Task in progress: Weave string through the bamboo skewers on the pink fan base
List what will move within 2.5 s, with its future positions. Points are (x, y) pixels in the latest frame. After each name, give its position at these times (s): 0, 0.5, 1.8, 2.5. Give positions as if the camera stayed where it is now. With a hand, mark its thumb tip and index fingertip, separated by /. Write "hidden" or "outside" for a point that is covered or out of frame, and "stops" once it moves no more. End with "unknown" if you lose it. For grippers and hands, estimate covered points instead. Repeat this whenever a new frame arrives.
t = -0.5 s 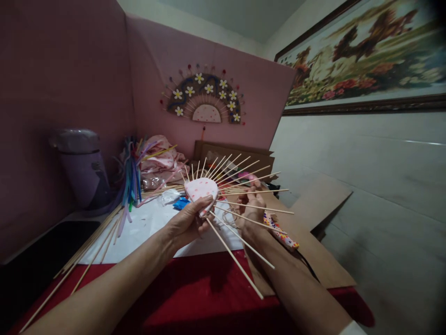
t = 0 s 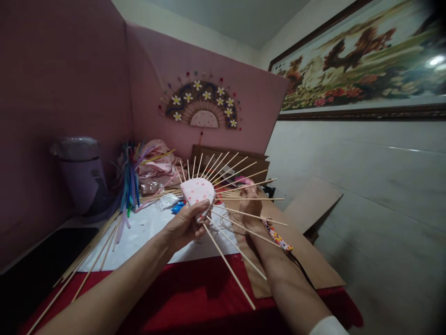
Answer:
pink fan base with bamboo skewers: (199, 194) (193, 189) (195, 190) (204, 178)
thin brown string: (221, 209) (211, 204) (216, 209) (224, 188)
left hand: (210, 202)/(206, 209) (205, 196)/(202, 203) (210, 191)/(213, 200) (218, 175)/(221, 179)

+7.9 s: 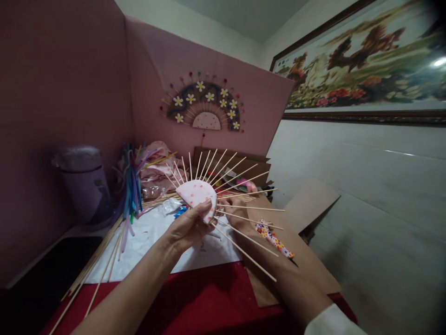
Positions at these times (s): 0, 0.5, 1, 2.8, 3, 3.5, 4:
pink fan base with bamboo skewers: (198, 195) (200, 197) (192, 194) (201, 198) (203, 197) (196, 197) (188, 193)
thin brown string: hidden hidden (224, 215) hidden (242, 219) (242, 220) (253, 212)
left hand: (211, 204)/(212, 200) (212, 208)/(214, 206) (204, 206)/(204, 200) (209, 210)/(212, 206) (209, 211)/(212, 206) (203, 201)/(207, 200) (193, 199)/(196, 194)

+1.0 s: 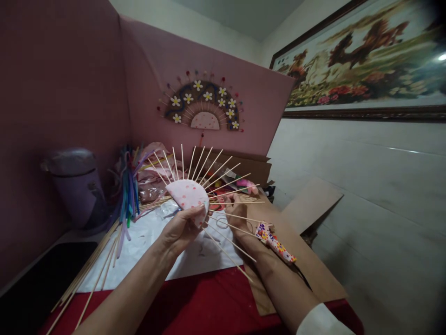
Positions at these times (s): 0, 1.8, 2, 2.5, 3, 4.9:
pink fan base with bamboo skewers: (190, 196) (199, 201) (200, 200) (193, 200) (185, 196) (192, 203)
thin brown string: (222, 219) hidden (241, 223) (242, 223) (253, 215) hidden
left hand: (202, 209)/(203, 202) (207, 213)/(211, 210) (207, 214)/(210, 209) (201, 205)/(205, 203) (190, 202)/(194, 197) (196, 205)/(200, 201)

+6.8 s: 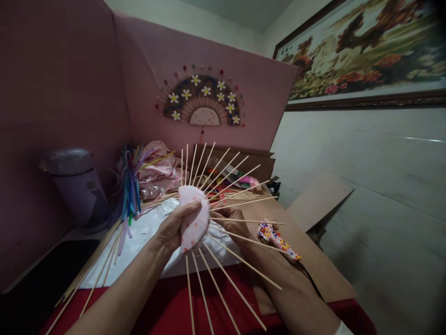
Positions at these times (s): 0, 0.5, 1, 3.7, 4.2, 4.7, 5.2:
thin brown string: hidden hidden (225, 208) hidden hidden (212, 220) (210, 221)
left hand: (200, 205)/(201, 205) (203, 210)/(206, 209) (195, 205)/(200, 202) (202, 212)/(205, 211) (204, 214)/(207, 211) (196, 206)/(198, 203) (194, 205)/(194, 202)

